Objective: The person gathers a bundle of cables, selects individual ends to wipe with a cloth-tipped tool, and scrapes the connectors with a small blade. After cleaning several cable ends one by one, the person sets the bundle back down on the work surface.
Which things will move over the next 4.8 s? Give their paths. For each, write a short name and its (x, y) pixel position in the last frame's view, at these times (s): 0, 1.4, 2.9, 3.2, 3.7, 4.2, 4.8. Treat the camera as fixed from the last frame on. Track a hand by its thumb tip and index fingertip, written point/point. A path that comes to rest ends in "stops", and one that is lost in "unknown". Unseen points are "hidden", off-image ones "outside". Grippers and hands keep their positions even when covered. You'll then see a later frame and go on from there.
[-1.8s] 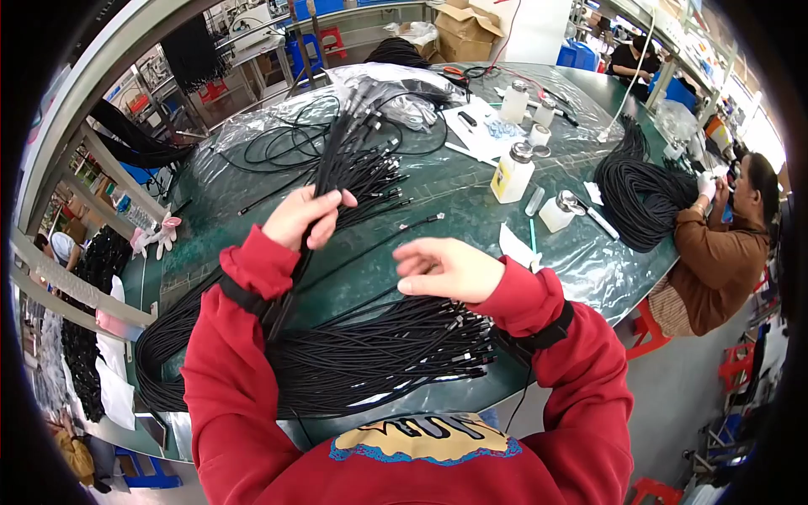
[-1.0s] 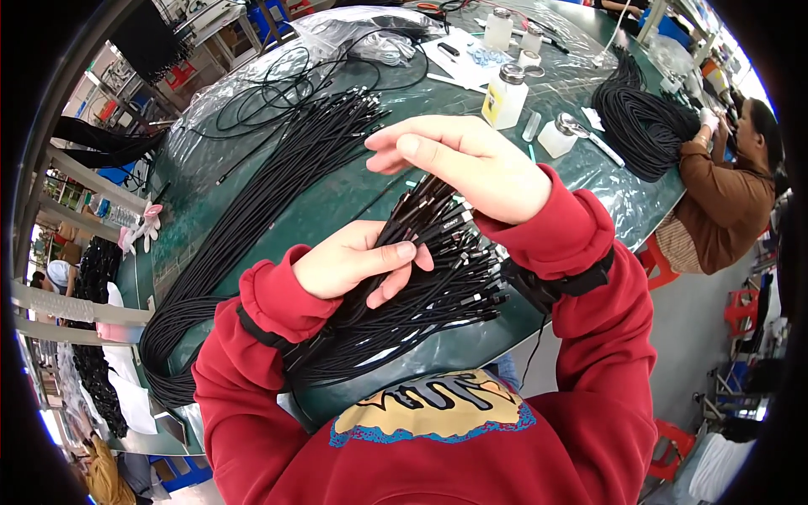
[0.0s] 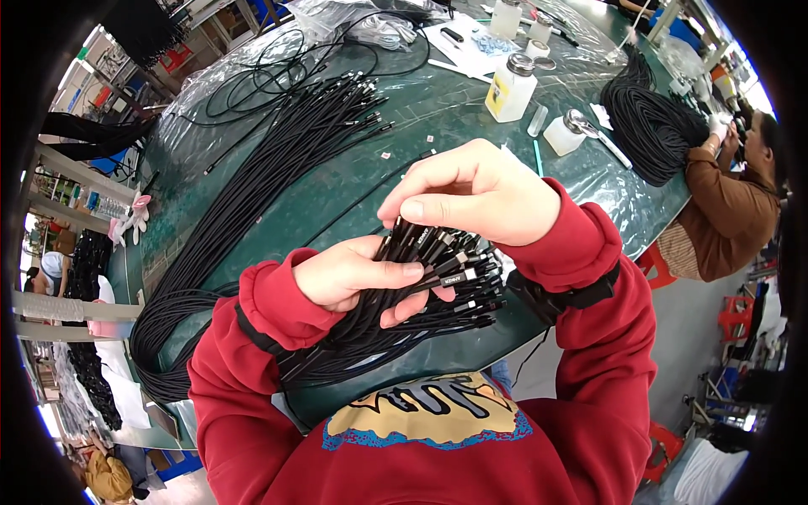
bundle of black USB cables: (404, 252) (399, 250) (385, 250) (386, 238) (365, 225) (386, 245) (381, 246)
left hand: (424, 269)/(448, 290) (428, 269)/(445, 274) (415, 252)/(425, 263) (412, 250)/(425, 256) (397, 228)/(418, 232) (413, 260)/(430, 263) (417, 264)/(431, 268)
right hand: (408, 209)/(400, 214) (415, 243)/(416, 224) (369, 217)/(370, 192) (373, 189)/(371, 183) (412, 207)/(412, 192) (379, 208)/(357, 191) (353, 224)/(376, 220)

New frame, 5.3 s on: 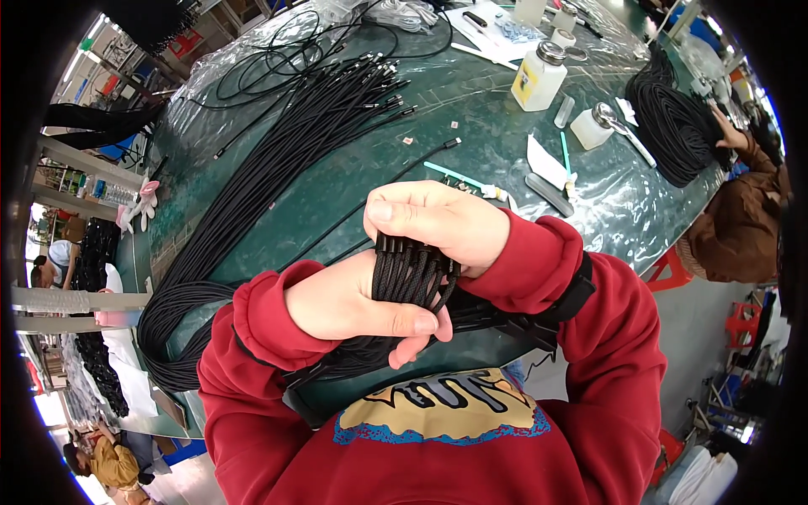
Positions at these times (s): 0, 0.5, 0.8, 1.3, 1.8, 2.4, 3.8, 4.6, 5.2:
bundle of black USB cables: (407, 271) (399, 201) (373, 191) (358, 186) (362, 194) (361, 194) (361, 192) (385, 194) (355, 186)
left hand: (435, 323)/(440, 325) (429, 226)/(452, 238) (395, 178)/(416, 174) (395, 191)/(401, 181) (405, 198)/(400, 186) (401, 197)/(406, 187) (398, 192)/(402, 177) (404, 184)/(432, 183) (403, 188)/(400, 173)
right hand: (372, 211)/(387, 245) (424, 143)/(429, 162) (409, 211)/(410, 213) (416, 214)/(412, 222) (413, 224)/(413, 228) (413, 226)/(421, 220) (407, 222)/(402, 219) (402, 211)/(397, 218) (406, 215)/(407, 232)

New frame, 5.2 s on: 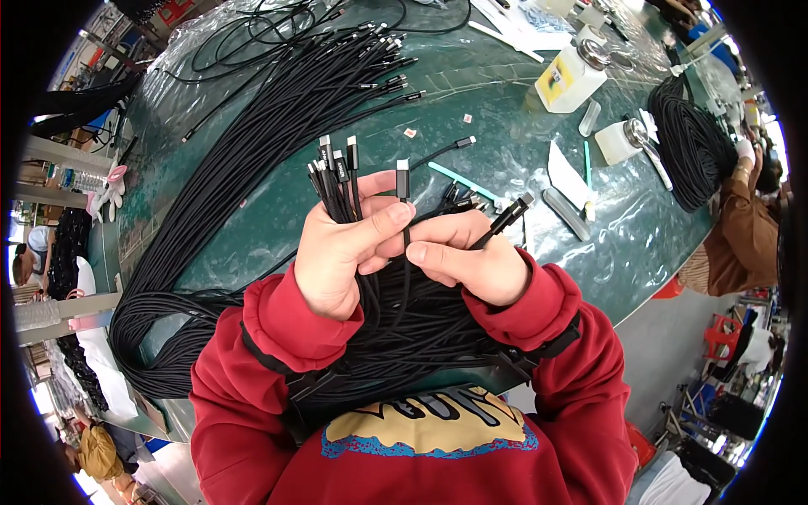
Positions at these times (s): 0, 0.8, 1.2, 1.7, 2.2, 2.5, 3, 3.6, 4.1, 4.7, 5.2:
bundle of black USB cables: (343, 202) (345, 204) (382, 206) (345, 206) (347, 208) (346, 209) (384, 209) (341, 209) (348, 210) (340, 210) (348, 212)
left hand: (407, 211)/(402, 184) (405, 210)/(397, 200) (402, 197)/(438, 195) (388, 198)/(401, 178) (404, 217)/(408, 189) (400, 212)/(412, 189) (410, 203)/(444, 196) (406, 214)/(398, 181) (397, 211)/(411, 180) (409, 223)/(404, 190) (404, 212)/(416, 199)
right hand: (409, 248)/(407, 265) (408, 259)/(422, 265) (408, 234)/(405, 242) (411, 240)/(405, 248) (407, 252)/(401, 259) (406, 254)/(395, 251) (405, 244)/(407, 247) (406, 252)/(404, 253) (402, 251)/(409, 253) (409, 256)/(396, 267) (405, 257)/(388, 253)

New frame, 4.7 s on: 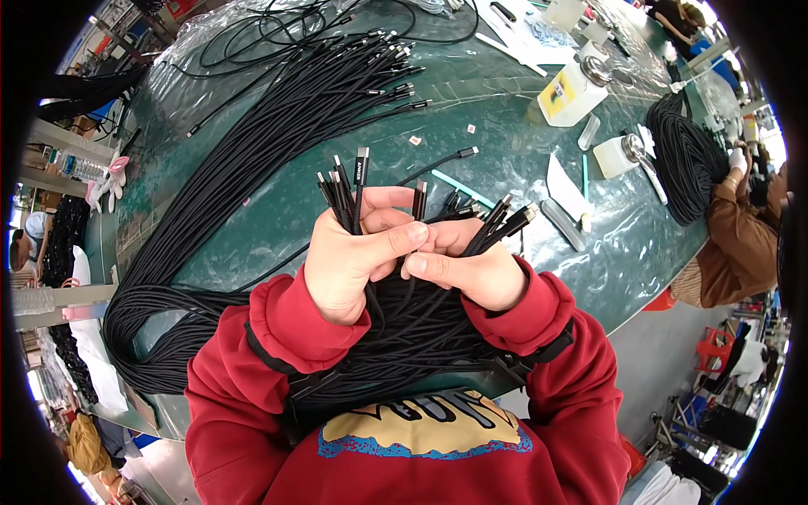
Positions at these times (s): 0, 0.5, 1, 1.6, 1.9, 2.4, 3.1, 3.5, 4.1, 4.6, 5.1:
bundle of black USB cables: (348, 212) (356, 214) (384, 217) (409, 246) (410, 248) (411, 248) (416, 248) (419, 250) (419, 251) (428, 250) (425, 253)
left hand: (415, 227)/(411, 195) (411, 216)/(422, 204) (410, 200)/(444, 206) (400, 204)/(402, 182) (408, 218)/(403, 186) (403, 215)/(415, 196) (397, 196)/(427, 188) (410, 215)/(405, 187) (409, 218)/(420, 197) (406, 201)/(436, 192) (419, 227)/(410, 194)
right hand: (415, 259)/(401, 269) (409, 260)/(392, 256) (408, 252)/(400, 246) (410, 257)/(404, 257) (412, 262)/(406, 262) (408, 263)/(432, 261) (414, 244)/(410, 248) (417, 249)/(408, 254) (411, 262)/(404, 254) stops

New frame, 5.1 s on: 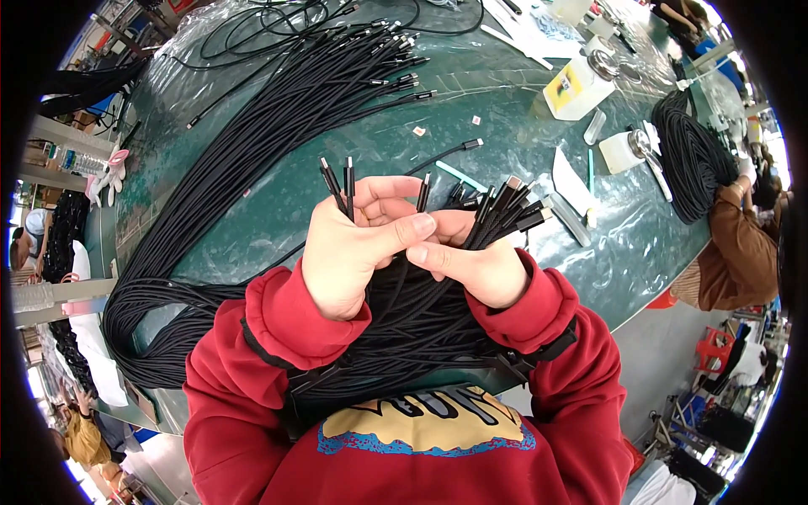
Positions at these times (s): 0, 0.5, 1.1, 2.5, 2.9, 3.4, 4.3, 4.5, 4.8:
bundle of black USB cables: (429, 246) (429, 246) (421, 246) (424, 245) (425, 248) (418, 244) (407, 230) stops
teal cloth-tipped cleaning stick: (467, 181) (467, 181) (467, 181) (467, 181) (467, 181) (467, 181) (483, 190) (492, 191) (646, 65)
left hand: (423, 219)/(414, 185) (425, 221)/(409, 188) (409, 211)/(408, 196) (388, 170)/(421, 202) (409, 199)/(422, 195) (400, 203)/(414, 196) (426, 240)/(439, 221) stops
right hand: (416, 246)/(403, 245) (415, 251)/(406, 262) (410, 258)/(403, 263) (413, 258)/(400, 261) (412, 256)/(404, 264) (416, 227)/(403, 228) (513, 197)/(514, 182) (519, 200)/(519, 185) (624, 95)/(623, 92)

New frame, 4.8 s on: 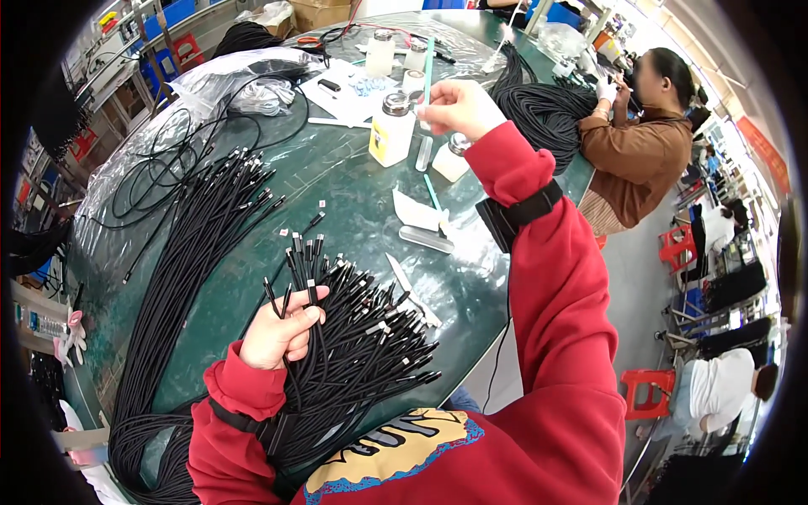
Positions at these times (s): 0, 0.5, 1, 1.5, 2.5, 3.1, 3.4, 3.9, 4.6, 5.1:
teal cloth-tipped cleaning stick: (428, 82) (414, 65) (415, 67) (351, 207) (334, 237) (335, 235) (347, 222) (341, 223) (333, 242) (336, 238)
right hand: (418, 120)/(419, 116) (399, 90)/(404, 86) (397, 91)/(403, 88) (345, 217)/(339, 211) (322, 280)/(317, 276) (323, 278)/(319, 274) (331, 258)/(327, 254) (330, 266)/(327, 264) (327, 281)/(323, 280) (329, 270)/(325, 269)

